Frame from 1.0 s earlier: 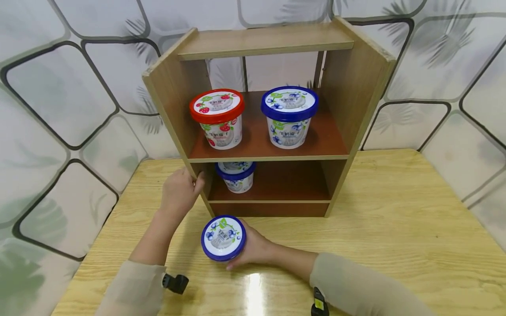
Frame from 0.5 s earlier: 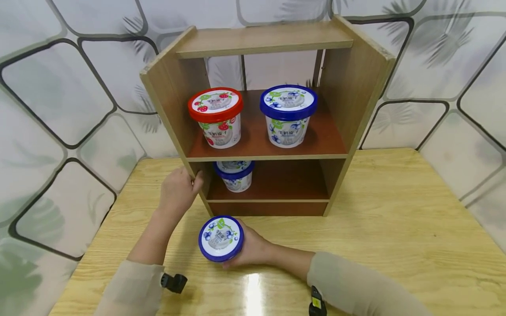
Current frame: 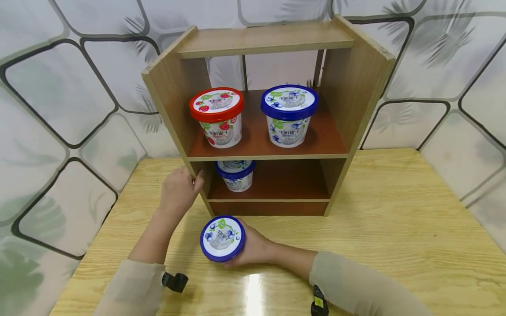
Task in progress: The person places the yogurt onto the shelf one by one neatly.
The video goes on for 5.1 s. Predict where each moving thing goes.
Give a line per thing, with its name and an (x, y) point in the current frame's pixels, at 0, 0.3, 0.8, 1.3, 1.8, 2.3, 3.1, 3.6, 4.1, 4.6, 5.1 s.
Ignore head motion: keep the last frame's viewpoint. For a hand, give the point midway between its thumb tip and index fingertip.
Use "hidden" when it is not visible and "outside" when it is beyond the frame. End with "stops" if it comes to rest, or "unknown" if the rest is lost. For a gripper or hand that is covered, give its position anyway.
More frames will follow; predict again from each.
blue-lidded yogurt tub: (223, 240) (225, 243) (229, 245) (237, 247) (246, 246) (254, 239) (273, 227) (284, 215) (288, 203) (290, 192) (289, 185)
right hand: (225, 242) (227, 245) (230, 247) (240, 250) (248, 248) (256, 242) (274, 229) (286, 217) (290, 205) (293, 194) (291, 188)

